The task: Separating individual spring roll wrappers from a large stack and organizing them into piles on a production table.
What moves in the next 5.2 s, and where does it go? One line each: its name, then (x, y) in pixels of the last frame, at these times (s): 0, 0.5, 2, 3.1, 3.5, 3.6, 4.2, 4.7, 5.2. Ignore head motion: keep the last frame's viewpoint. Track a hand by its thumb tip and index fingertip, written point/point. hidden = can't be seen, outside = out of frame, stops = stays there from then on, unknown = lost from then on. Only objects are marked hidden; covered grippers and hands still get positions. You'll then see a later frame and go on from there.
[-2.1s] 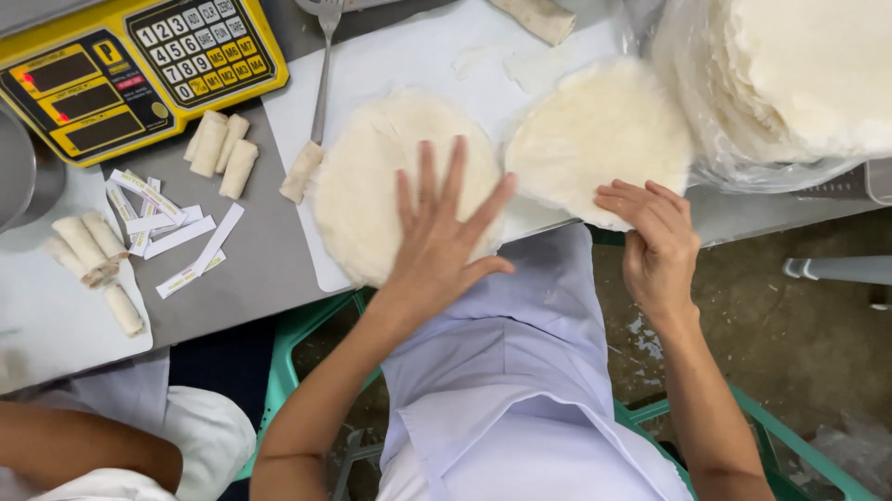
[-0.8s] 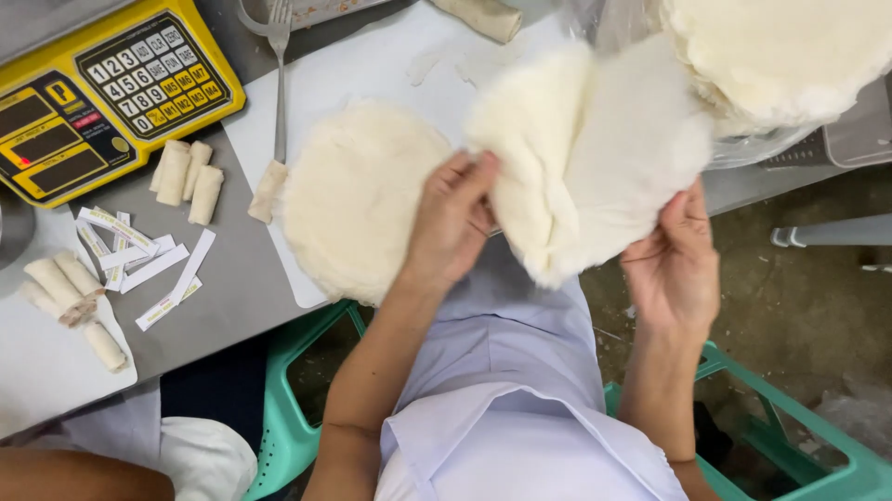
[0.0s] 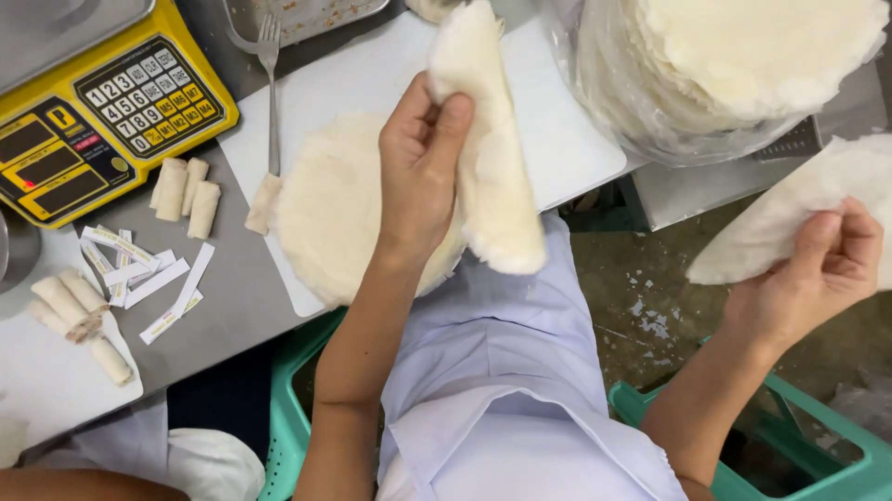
small stack of spring roll wrappers: (491, 146) (564, 101) stops
thin spring roll wrapper: (787, 212) (598, 264) (547, 187) (588, 211) (579, 229) (573, 240) (573, 225) (659, 233) (732, 231)
thin spring roll wrapper: hidden hidden hidden hidden hidden hidden hidden (532, 218) (498, 203)
left hand: (460, 97)/(465, 109) (561, 273)/(566, 227) (577, 207)/(584, 195) (550, 160)/(551, 160) (573, 209)/(564, 192) (582, 205)/(572, 186) (584, 184)/(574, 187) (502, 146)/(500, 174) (429, 140)/(435, 162)
right hand: (831, 214)/(834, 209) (586, 240)/(580, 208) (577, 210)/(607, 183) (622, 213)/(619, 209) (600, 189)/(602, 188) (581, 194)/(587, 192) (594, 196)/(595, 198) (730, 189)/(700, 167) (812, 184)/(741, 144)

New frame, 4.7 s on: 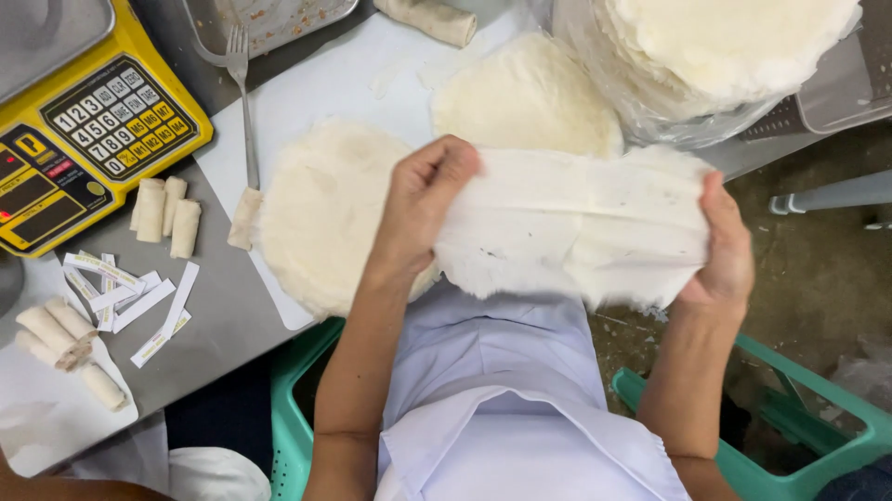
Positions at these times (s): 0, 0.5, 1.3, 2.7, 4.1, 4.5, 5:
thin spring roll wrapper: (641, 225) (713, 219) (569, 137) (511, 252) (651, 162) (603, 197) (447, 298)
thin spring roll wrapper: (509, 220) (466, 211) (487, 218) hidden (246, 209) (344, 218) (316, 212)
left hand: (473, 150)/(474, 178) (390, 152)/(401, 173) (428, 163)/(468, 48) (510, 235)/(490, 262) (216, 147)/(235, 112) (262, 189)/(261, 169) (418, 301)/(416, 277)
right hand: (709, 177)/(678, 155) (790, 167)/(716, 130) (536, 144)/(549, 137) (546, 244)/(451, 150) (671, 122)/(707, 177) (606, 151)/(645, 201) (450, 305)/(509, 291)

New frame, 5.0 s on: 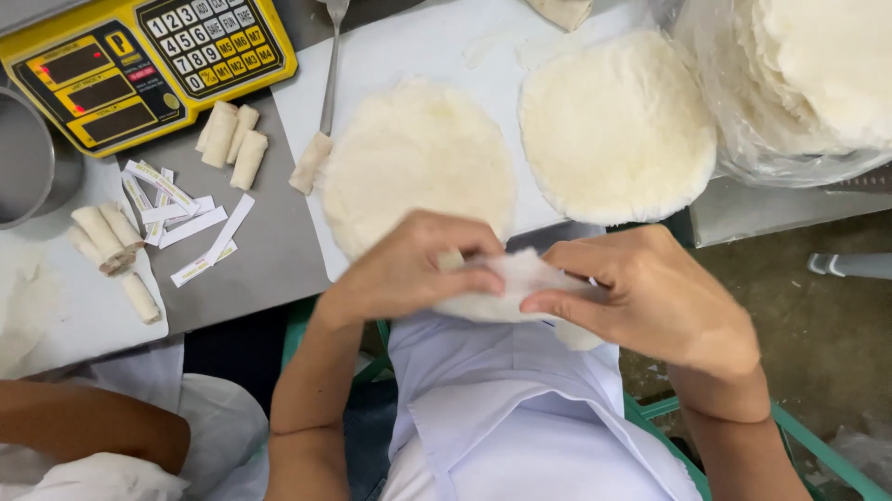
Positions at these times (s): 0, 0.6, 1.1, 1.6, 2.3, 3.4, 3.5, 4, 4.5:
small stack of spring roll wrappers: (616, 128) (616, 128) (616, 128) (604, 136) (602, 157) (607, 151) (608, 153) stops
thin spring roll wrapper: (519, 289) (421, 168) (434, 177) stops
left hand: (503, 286)/(502, 262) (332, 216)/(343, 218) (504, 249)/(497, 168) (577, 229)/(604, 178) (611, 255)/(631, 217) (622, 226)/(628, 226) (623, 224)/(629, 225) (638, 237)/(637, 230) (618, 208)/(614, 214)
right hand: (530, 297)/(596, 296) (471, 236)/(464, 250) (551, 238)/(552, 180) (624, 205)/(599, 200) (679, 219)/(662, 199) (655, 221)/(645, 224) (659, 223)/(649, 226) (656, 233)/(649, 239) (642, 233)/(665, 219)

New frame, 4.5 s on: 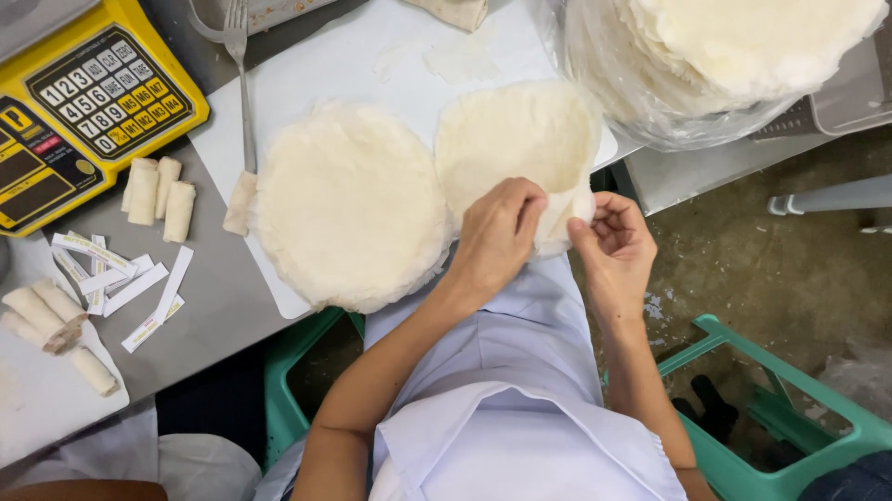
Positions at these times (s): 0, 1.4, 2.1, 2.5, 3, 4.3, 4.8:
small stack of spring roll wrappers: (519, 153) (624, 182) (620, 197) (551, 110) (540, 135) stops
thin spring roll wrapper: (551, 206) (480, 167) (288, 164) (351, 203) stops
left hand: (542, 198)/(541, 204) (445, 123)/(451, 148) (326, 181)/(341, 151) (366, 226)/(373, 199) (356, 297)/(346, 283) (559, 206)/(573, 195) (578, 217)/(580, 194)
right hand: (571, 217)/(591, 200) (692, 179)/(673, 167) (667, 168)/(660, 206) (655, 123)/(634, 136) (626, 157)/(610, 151) (597, 182)/(589, 181) (610, 185)/(601, 182)

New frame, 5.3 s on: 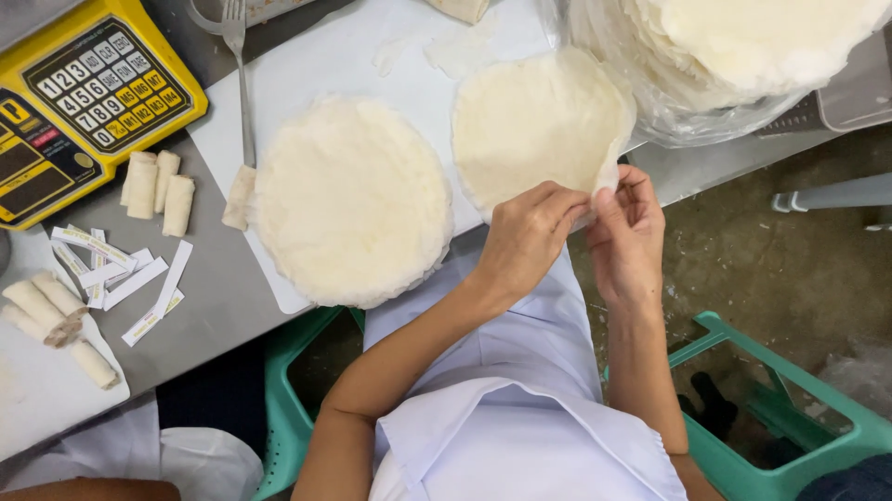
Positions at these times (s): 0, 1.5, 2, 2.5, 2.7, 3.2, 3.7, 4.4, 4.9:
small stack of spring roll wrappers: (541, 128) (545, 143) (550, 168) (550, 169) (531, 159) (533, 173) (577, 186) (575, 197) (680, 165)
thin spring roll wrapper: hidden (572, 167) (561, 178) (554, 183) (539, 191) (526, 160) (529, 165) (501, 171) (479, 183)
left hand: (580, 205)/(586, 200) (555, 177)/(553, 186) (564, 167)/(555, 159) (531, 180)/(530, 182) (568, 195)/(548, 149) (559, 195)/(553, 205) (532, 211)/(499, 144) (525, 185)/(503, 157) (393, 127)/(405, 157)
right hand: (603, 191)/(608, 177) (612, 186)/(620, 176) (611, 204)/(613, 199) (615, 172)/(615, 169) (573, 192)/(580, 193) (574, 187)/(585, 168) (593, 192)/(594, 189) (594, 205)/(610, 210) (771, 182)/(753, 129)

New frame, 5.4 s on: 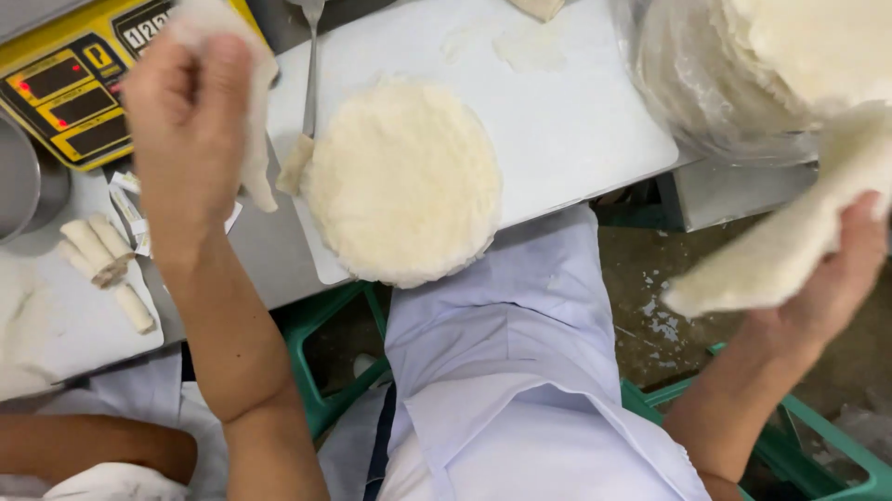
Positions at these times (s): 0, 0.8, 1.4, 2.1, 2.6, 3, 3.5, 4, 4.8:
small stack of spring roll wrappers: (787, 230) (571, 152) (575, 137) (574, 149) (570, 146) (587, 166) (593, 165) (659, 174) (832, 243)
thin spring roll wrapper: (240, 90) (395, 178) stops
thin spring roll wrapper: hidden hidden hidden hidden hidden (579, 130) (572, 121) (570, 175) (225, 107)
left hand: (243, 48)/(241, 97) (475, 190)/(473, 158) (604, 188)/(594, 167) (553, 172)/(561, 170) (621, 186)/(600, 139) (584, 169)/(584, 161) (587, 148)/(580, 154) (532, 118)/(549, 132) (134, 52)/(178, 54)
right hand: (856, 205)/(831, 189) (641, 193)/(634, 182) (612, 206)/(622, 195) (645, 208)/(659, 187) (604, 182)/(615, 173) (617, 190)/(623, 180) (631, 178)/(639, 174) (740, 157)/(718, 206) outside/(849, 154)

